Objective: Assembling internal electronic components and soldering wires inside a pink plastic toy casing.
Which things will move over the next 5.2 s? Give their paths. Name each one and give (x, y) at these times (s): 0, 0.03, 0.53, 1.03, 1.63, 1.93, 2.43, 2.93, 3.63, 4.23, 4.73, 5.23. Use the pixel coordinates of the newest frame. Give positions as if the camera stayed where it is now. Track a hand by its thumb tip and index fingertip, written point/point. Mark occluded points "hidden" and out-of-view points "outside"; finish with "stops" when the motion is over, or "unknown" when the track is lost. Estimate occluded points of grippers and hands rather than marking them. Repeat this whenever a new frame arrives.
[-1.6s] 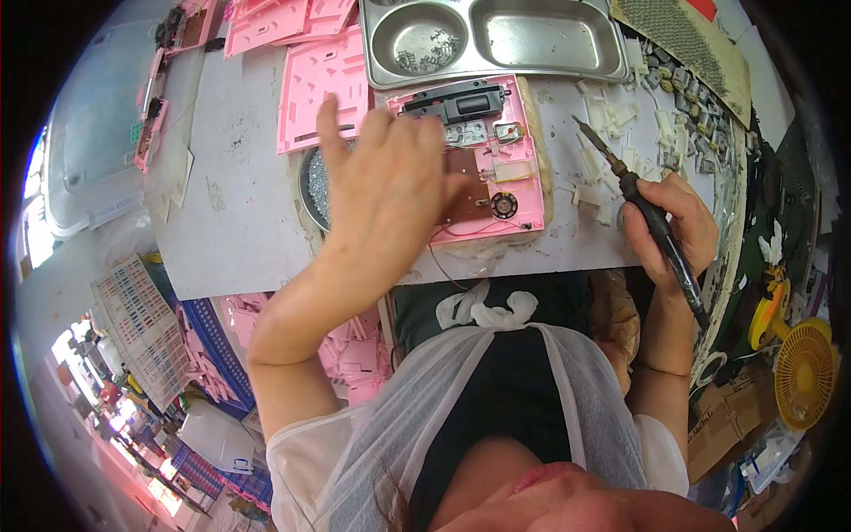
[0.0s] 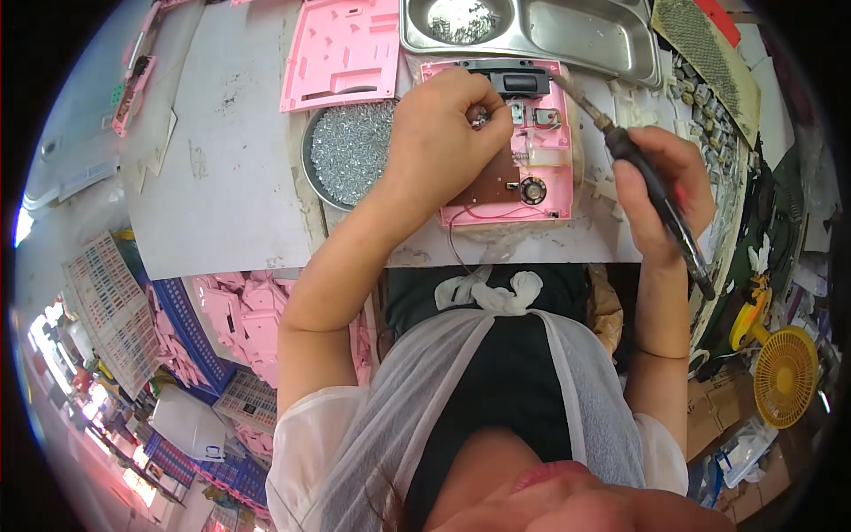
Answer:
black soldering iron: (640, 170) (636, 175) (604, 183) (610, 182) (605, 171) (610, 167) (652, 193) (670, 203) (648, 231) (624, 244) (644, 232) (636, 248)
left hand: (503, 112)/(490, 109) (502, 111)/(488, 109) (501, 109)/(487, 107) (500, 108)/(485, 108) (499, 107)/(485, 109) (498, 106)/(486, 106) (496, 105)/(483, 107) (548, 175)/(545, 163) (524, 172)/(525, 164) (523, 175)/(523, 167) (523, 177)/(521, 170) (527, 184)/(532, 174)
right hand: (608, 161)/(628, 127) (606, 170)/(624, 135) (576, 177)/(587, 149) (582, 176)/(589, 149) (578, 165)/(584, 138) (581, 163)/(586, 134) (633, 192)/(649, 165) (655, 201)/(673, 177) (626, 231)/(638, 205) (603, 242)/(606, 218) (628, 233)/(634, 207) (614, 246)/(618, 221)

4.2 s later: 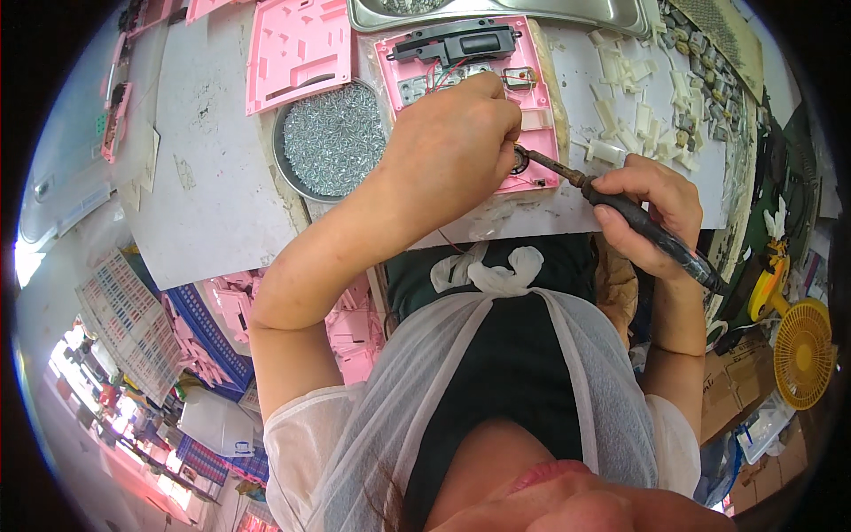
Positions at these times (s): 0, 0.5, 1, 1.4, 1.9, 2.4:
black soldering iron: (622, 210) (646, 196) (637, 214) (633, 210) (800, 268) (814, 231)
left hand: (503, 143)/(502, 134) (503, 144)/(501, 137) (509, 151)/(512, 141) (507, 156)/(514, 145) (490, 156)/(497, 147) (494, 150)/(505, 132)
right hand: (599, 209)/(599, 182) (627, 197)/(632, 168) (612, 213)/(614, 185) (602, 207)/(605, 178) (805, 254)/(806, 255) (814, 201)/(813, 201)

